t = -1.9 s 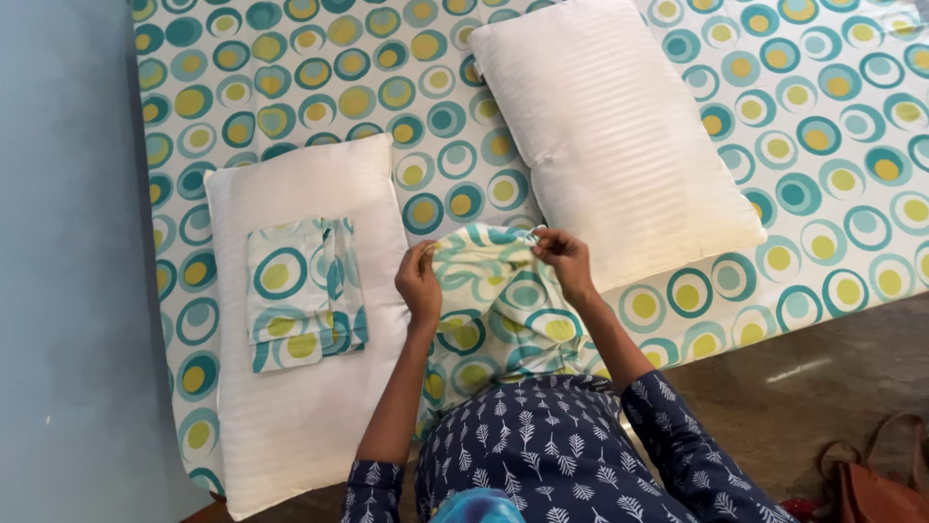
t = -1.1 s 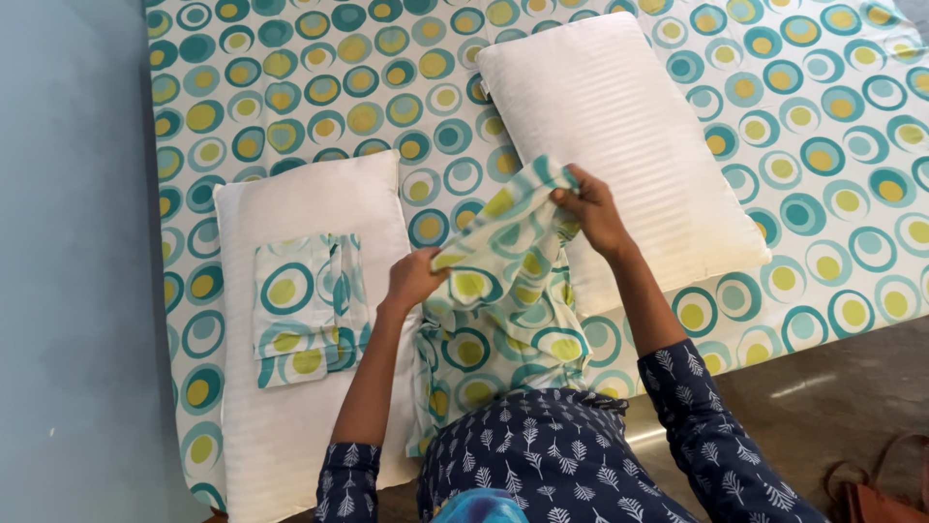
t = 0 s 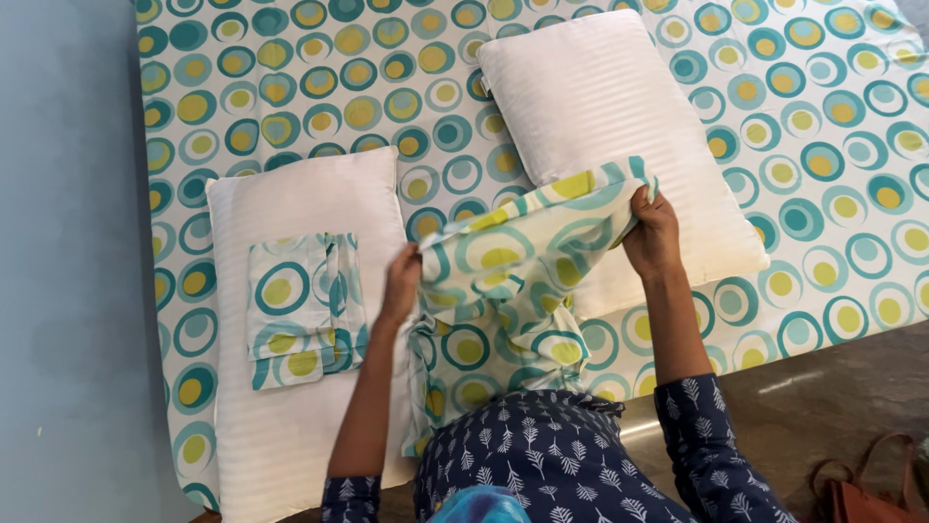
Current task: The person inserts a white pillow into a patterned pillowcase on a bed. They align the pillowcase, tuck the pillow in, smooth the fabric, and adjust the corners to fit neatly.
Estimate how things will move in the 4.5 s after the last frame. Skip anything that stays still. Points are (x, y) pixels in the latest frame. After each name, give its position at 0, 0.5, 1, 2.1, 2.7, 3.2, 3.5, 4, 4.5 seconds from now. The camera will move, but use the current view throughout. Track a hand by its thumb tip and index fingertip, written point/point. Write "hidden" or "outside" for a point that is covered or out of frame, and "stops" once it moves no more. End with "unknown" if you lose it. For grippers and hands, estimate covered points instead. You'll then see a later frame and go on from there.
teal and green circle-patterned pillowcase: (505, 291) (491, 289) (496, 281) (443, 243) (419, 227) (451, 242) (442, 241) (457, 261) (463, 260)
white striped pillow: (620, 157) (620, 157) (620, 157) (620, 157) (620, 157) (600, 153) stops
left hand: (417, 257)/(428, 247) (347, 217)/(349, 210) (359, 179)/(367, 182) (403, 209)/(402, 193) (460, 338)/(440, 314) (424, 356)/(413, 345) (414, 351)/(407, 336) (386, 416)/(380, 388) (423, 393)/(417, 385)
right hand: (645, 187)/(628, 182) (615, 174)/(626, 170) (592, 169)/(598, 168) (507, 192)/(516, 174) (530, 304)/(518, 274) (592, 306)/(579, 289) (556, 316)/(553, 293) (590, 328)/(590, 310) (636, 314)/(647, 297)

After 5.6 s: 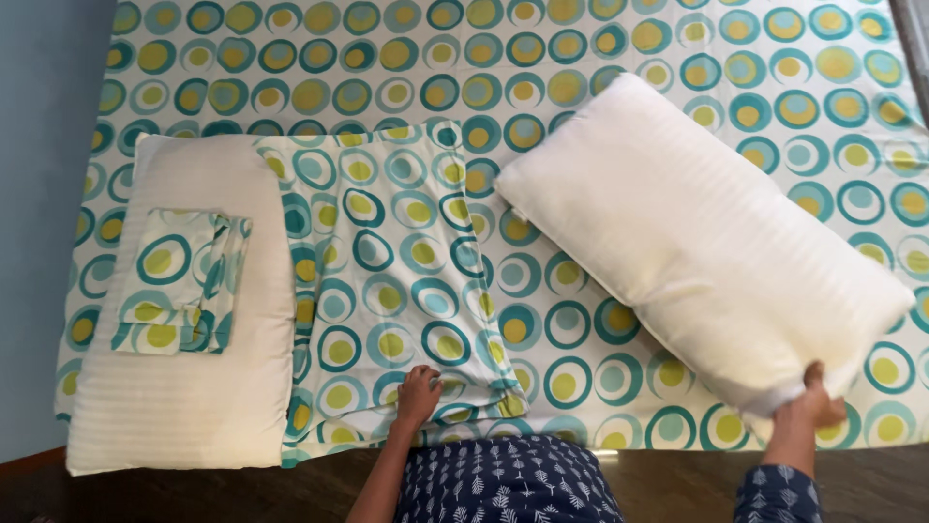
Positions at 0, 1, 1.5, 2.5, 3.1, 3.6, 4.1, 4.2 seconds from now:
teal and green circle-patterned pillowcase: (395, 283) (408, 302) (430, 241) (426, 214) (424, 232) (432, 226) (416, 212) (416, 212)
left hand: (444, 380)/(439, 371) (309, 213)/(288, 211) (311, 135)/(311, 136) (350, 334)/(351, 337) (339, 364)/(330, 361) (395, 339)/(380, 321) (528, 256)/(528, 256) (568, 255)/(566, 261)
right hand: (815, 362)/(824, 367) (466, 215)/(475, 201) (527, 121)/(523, 97) (540, 303)/(553, 287) (557, 327)/(566, 305) (533, 342)/(534, 315) (643, 235)/(667, 201) (635, 226)/(666, 194)

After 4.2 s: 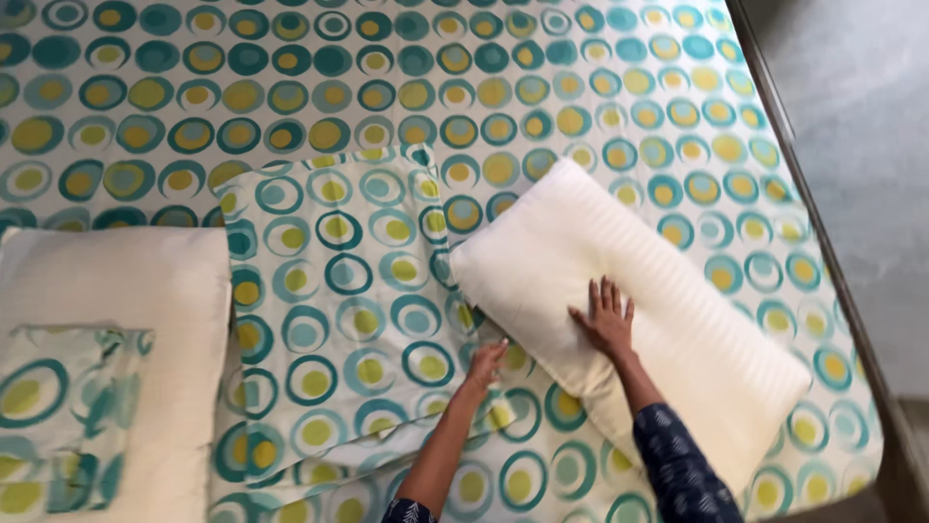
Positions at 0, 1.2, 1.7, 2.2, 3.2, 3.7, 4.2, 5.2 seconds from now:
teal and green circle-patterned pillowcase: (348, 308) (348, 308) (348, 308) (348, 308) (331, 305) (335, 300) (347, 265) (340, 257)
white striped pillow: (627, 323) (597, 346) (555, 430) (568, 438) (512, 465) (493, 439) (493, 439) (510, 445)
left hand: (505, 336)/(504, 339) (553, 366)/(548, 356) (487, 465)/(495, 458) (413, 474)/(427, 476) (272, 402)/(261, 408) (255, 340)/(243, 333) (238, 264)/(229, 261) (371, 456)/(369, 441)
right hand: (567, 304)/(592, 270) (613, 294)/(625, 288) (558, 350)/(575, 327) (522, 342)/(553, 322) (453, 295)/(471, 286) (452, 271)/(457, 267) (451, 173)/(459, 172) (470, 320)/(502, 300)

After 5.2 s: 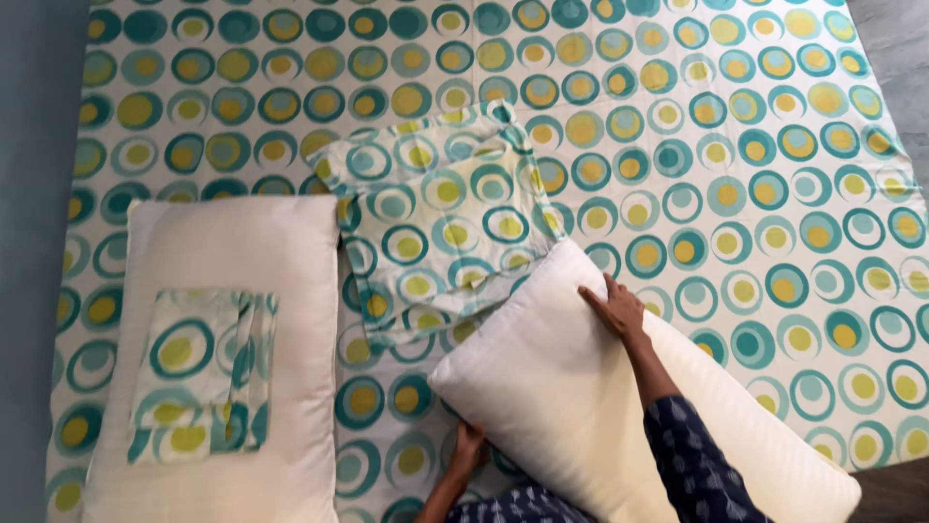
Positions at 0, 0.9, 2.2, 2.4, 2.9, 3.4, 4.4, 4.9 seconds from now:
teal and green circle-patterned pillowcase: (440, 221) (440, 221) (450, 209) (461, 205) (454, 197) (451, 197) (442, 196) (438, 194)
white striped pillow: (617, 414) (609, 422) (618, 417) (633, 412) (636, 395) (636, 394) (610, 382) (606, 373)
left hand: (482, 415)/(472, 401) (451, 355)/(402, 354) (502, 245)/(499, 244) (508, 255)/(505, 251) (440, 296)/(445, 281) (419, 318)/(421, 307) (427, 318)/(427, 309) (419, 326)/(408, 318)
right hand: (580, 291)/(608, 272) (555, 278)/(583, 253) (516, 282)/(517, 271) (527, 269)/(532, 263) (575, 241)/(583, 230) (491, 396)/(481, 367) (480, 358)/(463, 340) (457, 348)/(446, 327)

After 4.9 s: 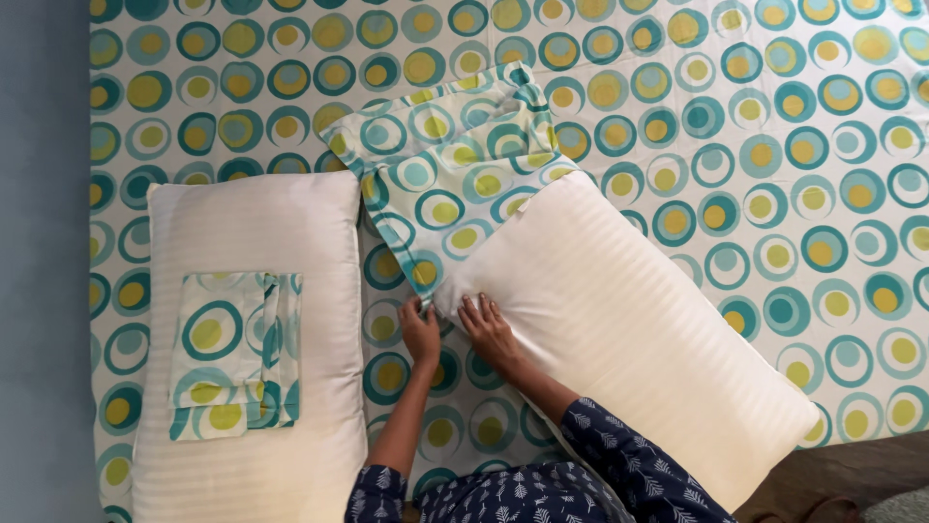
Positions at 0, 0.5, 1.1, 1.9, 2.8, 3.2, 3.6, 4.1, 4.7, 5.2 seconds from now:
teal and green circle-patterned pillowcase: (447, 167) (444, 172) (453, 182) (460, 181) (447, 198) (469, 195) (479, 222) (484, 226) (485, 221) (493, 215)
white striped pillow: (627, 346) (620, 347) (636, 349) (637, 344) (637, 343) (631, 339) (625, 352) (636, 359) (636, 366) (647, 373)
left hand: (432, 305)/(421, 297) (445, 313)/(439, 314) (476, 350)/(473, 351) (507, 274)/(495, 254) (554, 191)/(550, 193) (586, 206)/(583, 208) (608, 250)/(607, 239) (508, 355)/(489, 330) (489, 350)/(477, 345) (495, 354)/(495, 355)
right hand: (472, 325)/(461, 305) (481, 330)/(469, 306) (471, 346)/(469, 313) (600, 280)/(624, 247) (602, 237)/(609, 223) (596, 243)/(604, 239) (604, 252)/(610, 235) (579, 343)/(594, 315) (542, 451)/(531, 435) (598, 413)/(574, 398)

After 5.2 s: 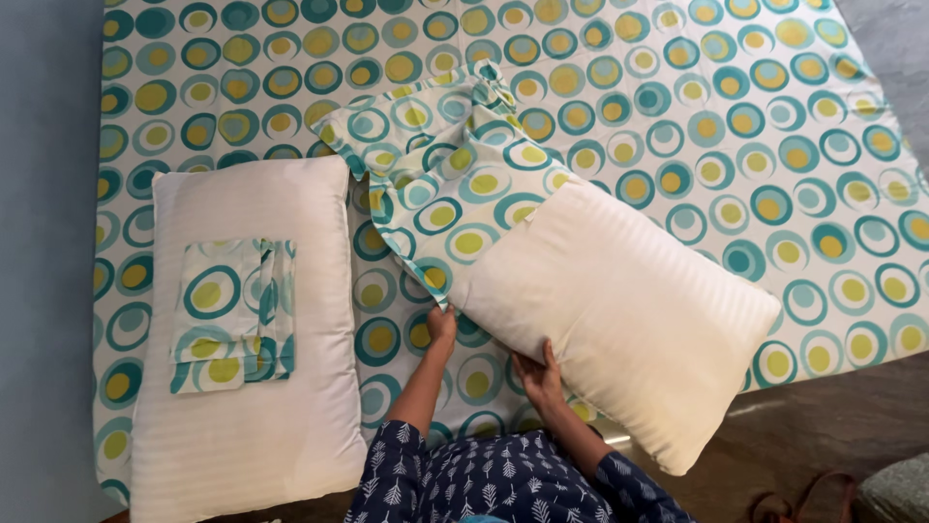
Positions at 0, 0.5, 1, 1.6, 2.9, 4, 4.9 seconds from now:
teal and green circle-patterned pillowcase: (443, 171) (433, 171) (438, 182) (435, 183) (427, 172) (415, 169) (428, 182)
white striped pillow: (592, 298) (574, 289) (573, 292) (579, 295) (491, 308) (478, 312) (478, 312)
left hand: (454, 298)/(456, 301) (472, 304)/(469, 303) (464, 324)/(453, 327) (499, 329)/(483, 300) (430, 367)/(413, 362) (406, 252)/(401, 243) (402, 277)/(401, 274)
right hand: (550, 336)/(531, 333) (524, 310)/(516, 307) (494, 325)/(478, 332) (530, 325)/(544, 294) (576, 305)/(592, 297) (522, 202)/(515, 185) (527, 234)/(533, 232)

